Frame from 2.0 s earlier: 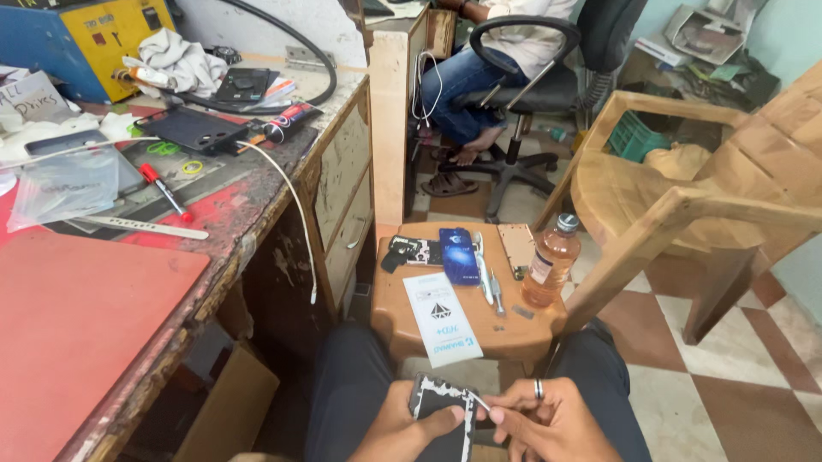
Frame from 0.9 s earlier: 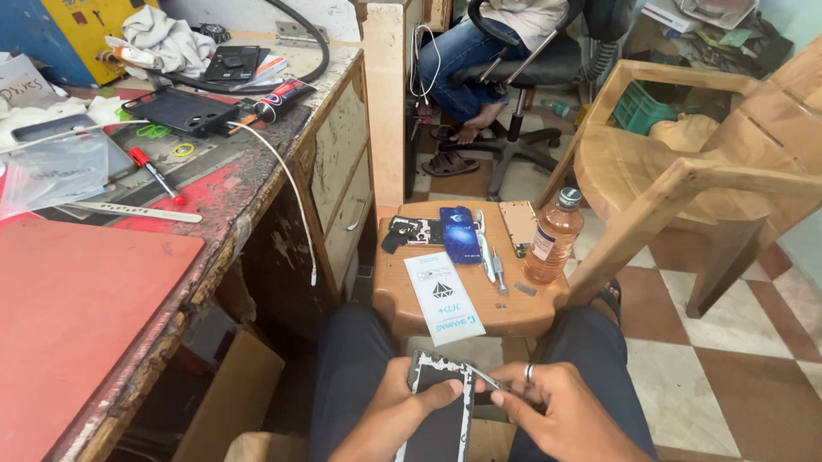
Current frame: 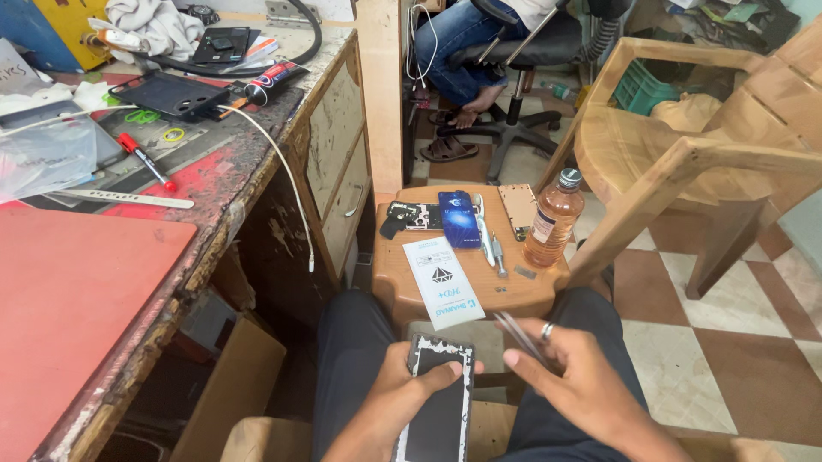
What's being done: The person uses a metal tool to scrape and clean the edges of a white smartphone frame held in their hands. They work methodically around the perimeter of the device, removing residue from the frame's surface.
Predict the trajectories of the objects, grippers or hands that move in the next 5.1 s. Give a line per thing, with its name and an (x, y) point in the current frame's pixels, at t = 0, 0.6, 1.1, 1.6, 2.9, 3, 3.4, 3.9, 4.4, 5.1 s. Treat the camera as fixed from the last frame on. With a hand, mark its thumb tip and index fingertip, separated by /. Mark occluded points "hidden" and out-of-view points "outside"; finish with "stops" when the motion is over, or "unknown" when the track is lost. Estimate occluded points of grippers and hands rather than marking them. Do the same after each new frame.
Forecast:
white smartphone frame with black center: (437, 403) (437, 407) (437, 407) (440, 408) (427, 422) (428, 422) (422, 429) (421, 435) (427, 439) (427, 409)
metal tweezers: (524, 341) (486, 353) (481, 352) (493, 361) (513, 371) (516, 366) (511, 365) (512, 372) (521, 384) (527, 363)
left hand: (457, 365)/(445, 355) (458, 365)/(473, 363) (458, 364)/(471, 364) (463, 366)/(477, 365) (461, 383)/(474, 379) (461, 385)/(477, 382) (462, 391)/(476, 387) (469, 402)/(478, 390) (455, 411)/(461, 372) (422, 364)/(466, 347)
right hand: (515, 362)/(502, 336) (527, 386)/(487, 344) (520, 386)/(481, 340) (506, 376)/(485, 348) (513, 373)/(502, 364) (520, 373)/(504, 361) (524, 371)/(502, 356) (525, 373)/(502, 358) (527, 387)/(511, 379) (527, 363)/(502, 344)

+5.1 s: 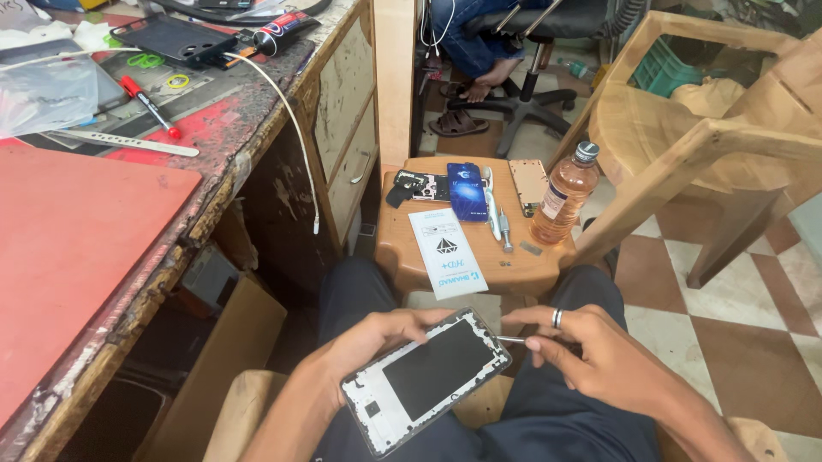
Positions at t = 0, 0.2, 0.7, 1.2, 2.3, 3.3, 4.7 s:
white smartphone frame with black center: (426, 380) (424, 383) (426, 383) (445, 359) (451, 314) (414, 282) (415, 283)
metal tweezers: (529, 340) (520, 344) (509, 349) (527, 331) (562, 321) (511, 359) (499, 347)
left hand: (423, 335)/(468, 322) (413, 345)/(463, 327) (412, 348)/(449, 314) (406, 300)/(465, 307) (468, 335)/(432, 261) (437, 301)/(418, 289) (423, 300)/(403, 266)
right hand: (529, 340)/(504, 320) (535, 345)/(513, 345) (512, 386)/(514, 353) (536, 356)/(534, 333) (542, 332)/(546, 305) (503, 346)/(485, 343) (492, 357)/(486, 354)

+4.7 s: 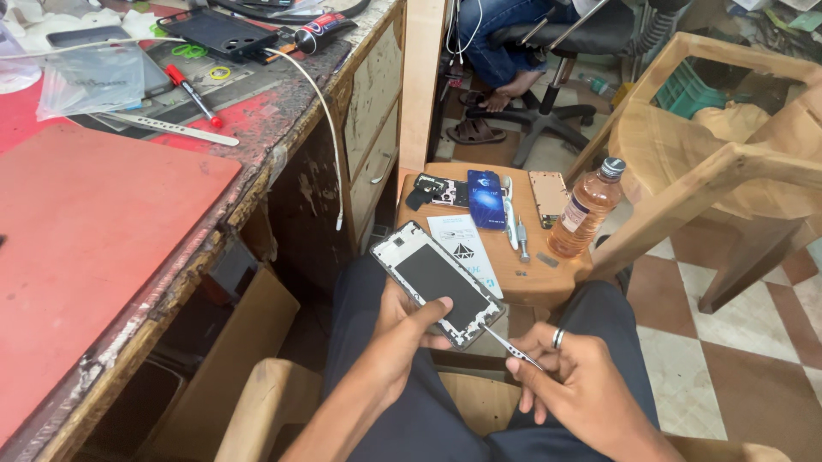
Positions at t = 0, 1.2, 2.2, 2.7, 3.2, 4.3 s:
white smartphone frame with black center: (437, 284) (460, 248) (466, 255) (466, 255) (466, 255) (459, 251)
metal tweezers: (518, 353) (558, 325) (517, 363) (501, 355) (544, 314) hidden
left hand: (446, 301)/(425, 267) (465, 270)/(449, 241) (480, 371)/(481, 363) (474, 360)/(464, 358) (424, 282)/(429, 279) (454, 288)/(447, 277)
right hand: (510, 363)/(503, 359) (555, 313)/(548, 317) (511, 365)/(509, 362) (506, 365)/(497, 369) (547, 321)/(540, 320) (460, 293)/(491, 269)

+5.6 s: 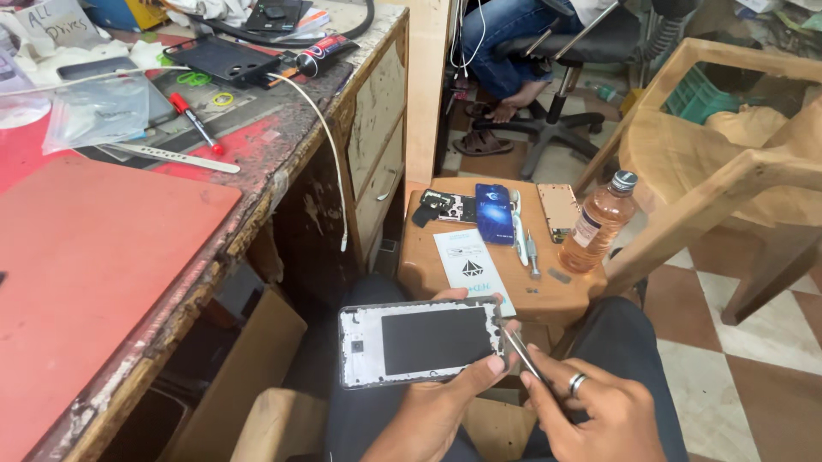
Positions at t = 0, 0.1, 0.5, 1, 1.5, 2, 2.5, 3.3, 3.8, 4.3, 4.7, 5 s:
white smartphone frame with black center: (421, 341) (422, 343) (424, 351) (424, 354) (421, 349) (423, 350) (429, 357) (430, 357) (433, 362) (433, 358) stops
metal tweezers: (530, 364) (530, 368) (529, 371) (524, 370) (544, 378) (536, 375) (519, 361) (523, 359) (519, 357) (521, 356) (531, 353) (526, 358)
left hand: (496, 362)/(464, 291) (499, 364)/(469, 294) (500, 366)/(472, 303) (501, 370)/(478, 306) (500, 366)/(473, 299) (500, 364)/(474, 298) (505, 369)/(480, 307) (502, 369)/(474, 306) (504, 373)/(480, 312) (508, 370)/(476, 306) stops
right hand: (530, 379)/(529, 346) (531, 384)/(530, 351) (529, 388)/(527, 359) (531, 384)/(518, 353) (544, 370)/(517, 363) (533, 384)/(523, 343) (526, 386)/(518, 352) (529, 375)/(524, 344) (529, 381)/(517, 346) (522, 371)/(512, 332) (531, 366)/(527, 334) (532, 370)/(523, 335)

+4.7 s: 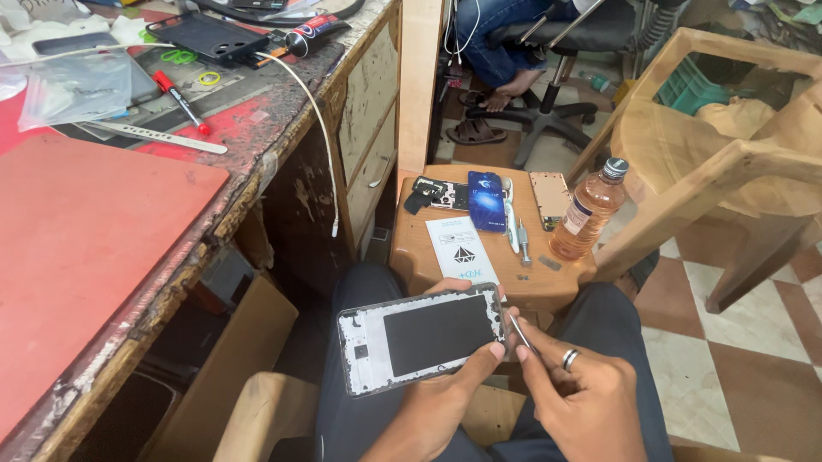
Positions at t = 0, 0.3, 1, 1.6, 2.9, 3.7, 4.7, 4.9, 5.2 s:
white smartphone frame with black center: (423, 339) (425, 341) (427, 341) (430, 323) (425, 339) (427, 343) (433, 347) (433, 345) (432, 339)
metal tweezers: (524, 339) (520, 344) (519, 344) (537, 349) (531, 349) (537, 360) (523, 342) (530, 345) (530, 350)
left hand: (495, 351)/(467, 289) (496, 353)/(472, 289) (498, 359)/(480, 294) (497, 363)/(488, 294) (504, 353)/(485, 291) (507, 359)/(487, 296) (508, 364)/(498, 309) stops
right hand: (524, 352)/(521, 320) (525, 356)/(517, 321) (523, 358)/(511, 330) (535, 361)/(529, 322) (532, 364)/(524, 327) (533, 363)/(529, 326) (532, 369)/(518, 330) (536, 365)/(516, 326) (537, 360)/(513, 328)

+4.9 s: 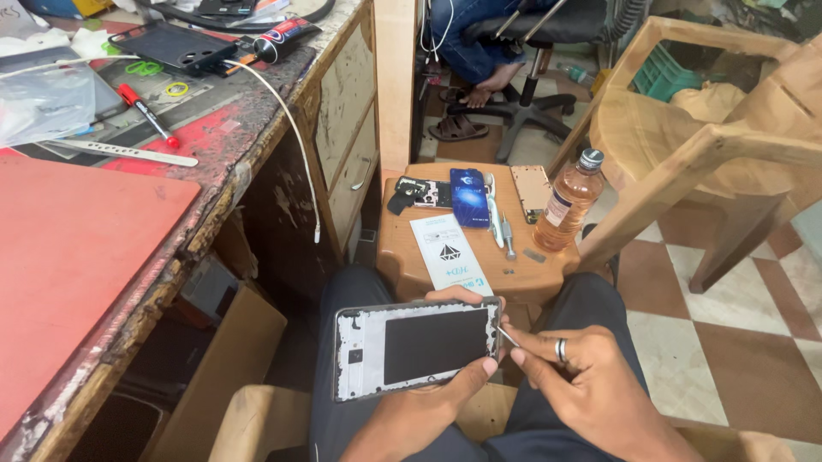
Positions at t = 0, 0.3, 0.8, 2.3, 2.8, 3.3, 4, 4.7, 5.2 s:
left hand: (493, 364)/(477, 307) (492, 368)/(478, 309) (487, 363)/(470, 299) (484, 355)/(463, 294) (484, 356)/(466, 293) (485, 360)/(469, 299) (492, 365)/(473, 310) (488, 363)/(470, 304) (493, 362)/(468, 303)
right hand: (522, 362)/(501, 324) (522, 357)/(498, 326) (509, 357)/(515, 369) (520, 361)/(502, 320) (517, 363)/(502, 322) (521, 368)/(503, 322) (518, 356)/(497, 333) (535, 344)/(510, 304) (512, 363)/(499, 329)

